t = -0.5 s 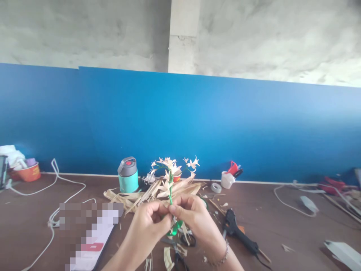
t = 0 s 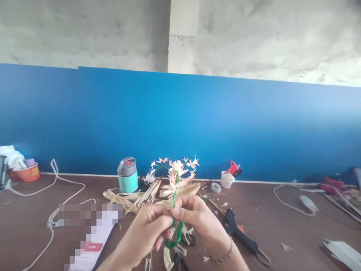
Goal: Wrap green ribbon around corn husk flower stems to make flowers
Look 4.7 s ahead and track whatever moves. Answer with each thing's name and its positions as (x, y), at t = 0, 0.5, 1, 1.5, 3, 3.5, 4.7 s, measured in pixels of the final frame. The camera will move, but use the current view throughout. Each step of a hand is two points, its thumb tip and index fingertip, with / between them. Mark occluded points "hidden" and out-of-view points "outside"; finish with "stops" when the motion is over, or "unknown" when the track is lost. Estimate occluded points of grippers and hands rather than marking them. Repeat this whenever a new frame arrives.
corn husk flower sprig with green stem: (175, 188) (177, 190) (176, 189) (176, 188) (181, 191) (183, 192) (183, 193)
green ribbon strip: (178, 233) (176, 235) (176, 232) (178, 234) (178, 240) (176, 225) (175, 230)
left hand: (173, 219)/(170, 233) (175, 220)/(169, 234) (174, 221)/(170, 230) (180, 221)/(172, 229) (177, 224)/(172, 228) (176, 221)/(173, 231) (174, 226)/(175, 227)
right hand: (172, 211)/(176, 218) (173, 212)/(178, 218) (170, 212)/(176, 214) (169, 212)/(178, 216) (177, 214)/(176, 219) (176, 216)/(175, 221) (178, 220)/(178, 225)

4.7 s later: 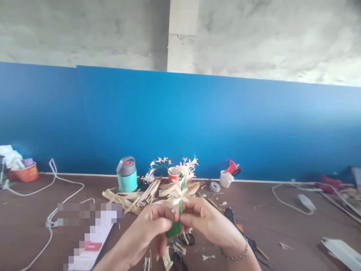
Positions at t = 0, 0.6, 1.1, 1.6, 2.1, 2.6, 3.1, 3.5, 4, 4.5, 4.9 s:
corn husk flower sprig with green stem: (182, 193) (180, 193) (181, 193) (180, 192) (183, 195) (183, 197) (181, 196) (177, 192) (174, 190) (183, 196) (180, 191)
green ribbon strip: (174, 229) (175, 220) (176, 225) (174, 221) (172, 237) (175, 240) (175, 236) (173, 221) (174, 218) (176, 235) (176, 222)
left hand: (173, 225)/(174, 226) (179, 224)/(171, 230) (176, 223)/(169, 231) (175, 225)/(169, 232) (176, 230)/(171, 237) (176, 236)/(174, 238) (176, 231)/(169, 233) (173, 220)/(171, 225) (177, 217)/(168, 226) (177, 233)/(172, 233) (174, 223)/(171, 233)
right hand: (177, 219)/(177, 224) (177, 219)/(179, 225) (177, 219)/(179, 224) (174, 213)/(179, 216) (178, 222)/(179, 226) (181, 229)/(178, 232) (174, 224)/(178, 229) (174, 214)/(180, 218) (173, 214)/(172, 216) (179, 222)/(175, 227) (171, 215)/(179, 223)

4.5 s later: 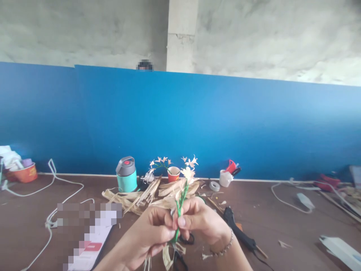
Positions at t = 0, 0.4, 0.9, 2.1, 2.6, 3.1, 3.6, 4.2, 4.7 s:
corn husk flower sprig with green stem: (183, 196) (180, 190) (184, 192) (187, 200) (184, 195) (181, 194) (178, 191) (180, 193) (175, 189)
green ribbon strip: (176, 235) (176, 222) (176, 228) (178, 224) (176, 227) (174, 224) (175, 219) (175, 230) (173, 221)
left hand: (176, 232)/(172, 232) (174, 223)/(171, 233) (175, 223)/(167, 231) (186, 236)/(179, 245) (175, 227)/(170, 233) (171, 224)/(168, 233) (175, 220)/(167, 227) (172, 229)/(166, 233) (171, 222)/(170, 230)
right hand: (179, 221)/(175, 227) (171, 214)/(179, 223) (173, 215)/(177, 224) (182, 231)/(177, 238) (172, 217)/(179, 224) (174, 217)/(183, 224) (171, 213)/(177, 218) (176, 221)/(177, 226) (172, 213)/(178, 219)

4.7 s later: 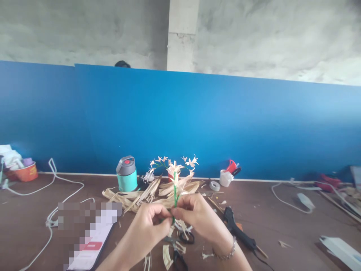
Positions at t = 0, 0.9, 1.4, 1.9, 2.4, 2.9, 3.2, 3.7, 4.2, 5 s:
corn husk flower sprig with green stem: (175, 188) (177, 192) (176, 189) (176, 189) (179, 188) (182, 189) (180, 190) (179, 188) (183, 194) (182, 198)
green ribbon strip: (173, 221) (174, 228) (174, 217) (173, 212) (174, 217) (174, 224) (175, 226) (168, 219) (172, 241) (173, 240)
left hand: (171, 221)/(170, 229) (171, 226)/(166, 232) (172, 217)/(170, 228) (178, 218)/(169, 228) (176, 219)/(171, 234) (172, 222)/(168, 232) (173, 224)/(171, 234) (176, 221)/(170, 229) (174, 235)/(175, 235) (175, 226)/(176, 223)
right hand: (172, 213)/(178, 219) (173, 216)/(180, 222) (175, 212)/(179, 218) (171, 213)/(177, 218) (173, 213)/(177, 217) (172, 216)/(178, 220) (172, 219)/(178, 225) (175, 214)/(181, 219) (179, 223)/(175, 229) (171, 216)/(175, 224)

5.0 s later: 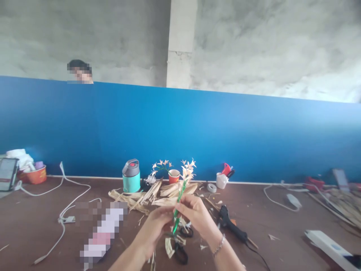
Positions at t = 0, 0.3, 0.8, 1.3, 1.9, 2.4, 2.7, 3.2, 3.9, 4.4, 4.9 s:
corn husk flower sprig with green stem: (182, 191) (179, 200) (176, 201) (167, 198) (171, 199) (178, 203) (180, 209) (176, 202) (166, 200) (180, 210) (184, 209)
green ribbon strip: (175, 224) (173, 231) (169, 228) (170, 227) (170, 235) (173, 242) (175, 241) (171, 229) (169, 226) (174, 242) (175, 235)
left hand: (177, 213)/(177, 212) (178, 220)/(179, 218) (172, 219)/(169, 225) (170, 218)/(166, 224) (170, 223)/(168, 223) (176, 231)/(171, 232) (177, 228)/(169, 235) (171, 219)/(167, 226) (168, 215)/(163, 222) (177, 227)/(169, 235) (175, 222)/(170, 230)
right hand: (173, 204)/(177, 212) (171, 213)/(175, 221) (167, 223)/(167, 221) (167, 226)/(174, 228) (174, 218)/(169, 219) (174, 224)/(176, 227) (173, 222)/(175, 228) (170, 221)/(168, 219) (169, 226)/(174, 229) (174, 223)/(172, 221) (172, 220)/(171, 220)

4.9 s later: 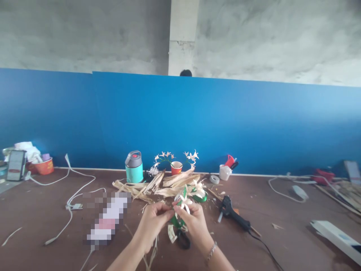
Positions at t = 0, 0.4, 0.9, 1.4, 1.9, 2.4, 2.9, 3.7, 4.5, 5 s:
corn husk flower sprig with green stem: (187, 197) (188, 195) (176, 186) (172, 184) (184, 194) (183, 192) (168, 181) (166, 177) (175, 185) (171, 186)
green ribbon strip: (177, 221) (177, 217) (172, 210) (170, 213) (178, 224) (177, 216) (174, 205) (180, 193) (173, 210) (172, 217)
left hand: (177, 209)/(173, 216) (173, 211)/(172, 220) (170, 203)/(170, 209) (169, 202)/(166, 208) (177, 214)/(173, 220) (174, 210)/(172, 220) (166, 200)/(165, 207) (163, 197)/(162, 204) (169, 202)/(167, 210) (169, 202)/(168, 209)
right hand: (174, 207)/(173, 208) (174, 205)/(176, 212) (173, 205)/(172, 208) (171, 214)/(174, 214) (175, 205)/(182, 214) (176, 203)/(176, 211) (183, 208)/(178, 209) (199, 200)/(192, 191) (179, 201)/(172, 200) (174, 212)/(172, 216)

